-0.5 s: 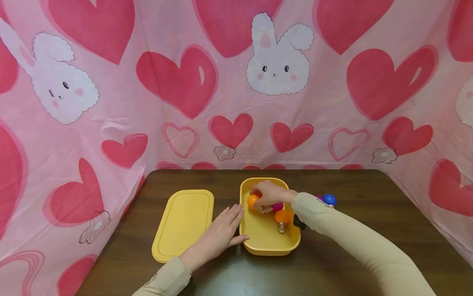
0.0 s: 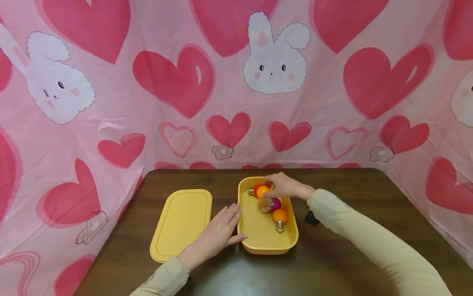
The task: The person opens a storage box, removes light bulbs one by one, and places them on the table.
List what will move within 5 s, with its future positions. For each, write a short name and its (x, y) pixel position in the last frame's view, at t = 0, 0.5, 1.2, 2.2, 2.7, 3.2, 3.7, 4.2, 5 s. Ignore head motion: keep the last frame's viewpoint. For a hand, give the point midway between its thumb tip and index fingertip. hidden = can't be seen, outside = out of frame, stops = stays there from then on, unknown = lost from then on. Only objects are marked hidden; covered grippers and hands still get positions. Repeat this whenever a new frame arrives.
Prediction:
orange light bulb: (265, 194) (283, 185) (315, 185) (338, 194) (342, 196) (342, 200) stops
right hand: (263, 194) (282, 185) (315, 185) (340, 194) (345, 196) (346, 199) stops

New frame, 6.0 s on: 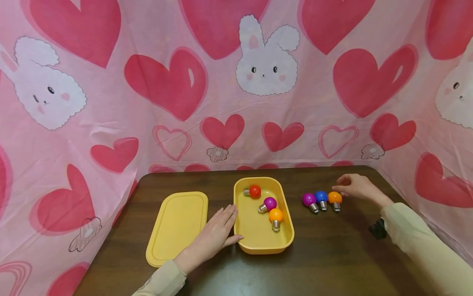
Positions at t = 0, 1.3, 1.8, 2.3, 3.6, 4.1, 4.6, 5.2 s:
purple light bulb: (268, 204) (268, 204) (268, 204) (268, 204) (265, 203) (258, 208) (256, 212) (255, 212)
right hand: (338, 188) (299, 190) (282, 191) (270, 196) (267, 205) (259, 206) (255, 208) (253, 213)

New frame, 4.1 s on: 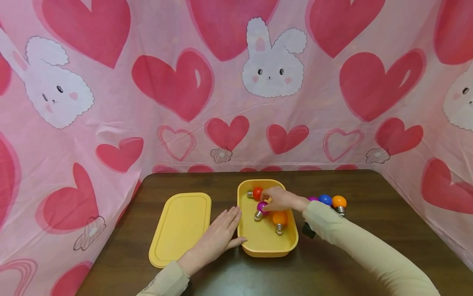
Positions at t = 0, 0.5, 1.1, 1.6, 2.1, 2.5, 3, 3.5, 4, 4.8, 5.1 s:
purple light bulb: (262, 210) (260, 214) (259, 214) (263, 209) (271, 203) (282, 196) (299, 192) (318, 188) (335, 188) (350, 194) (352, 197)
right hand: (263, 208) (259, 210) (257, 215) (262, 209) (269, 203) (280, 196) (299, 190) (318, 187) (337, 187) (354, 194) (357, 197)

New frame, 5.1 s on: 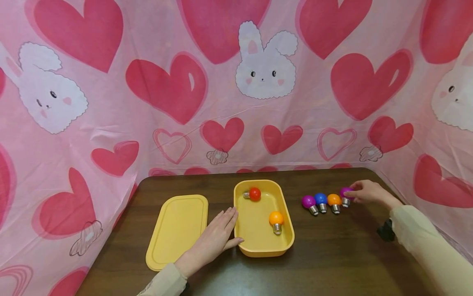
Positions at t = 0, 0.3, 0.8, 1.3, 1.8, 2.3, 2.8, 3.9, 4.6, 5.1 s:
purple light bulb: (347, 195) (349, 198) (349, 203) stops
right hand: (351, 195) (354, 198) (354, 202) (353, 204) (353, 204) (354, 203) (354, 203) (347, 193) (318, 194) (303, 195)

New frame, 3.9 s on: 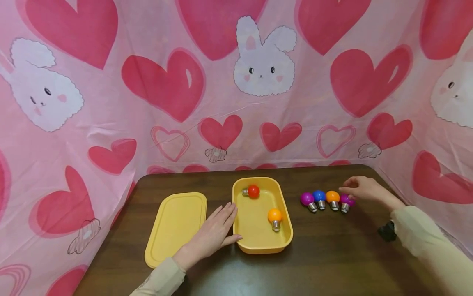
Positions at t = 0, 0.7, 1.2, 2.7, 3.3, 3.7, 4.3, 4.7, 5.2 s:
orange light bulb: (275, 217) (275, 217) (275, 217) (274, 219) (266, 214) (264, 214) (271, 222) stops
right hand: (346, 191) (317, 191) (302, 192) (269, 214) (267, 215) (265, 216) (263, 218) (263, 221) (267, 223)

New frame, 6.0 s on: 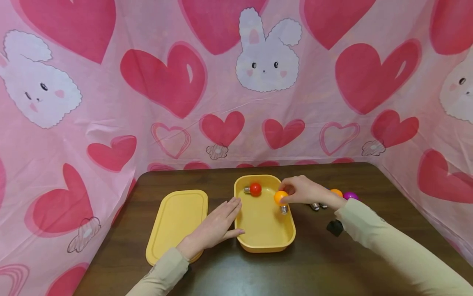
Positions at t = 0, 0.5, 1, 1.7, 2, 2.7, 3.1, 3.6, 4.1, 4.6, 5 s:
orange light bulb: (282, 200) (304, 195) (331, 194) (361, 196) (367, 199) (367, 206) stops
right hand: (281, 200) (305, 193) (334, 192) (367, 195) (374, 198) (373, 205) (372, 204) (372, 205) (374, 205) (380, 199) (372, 192)

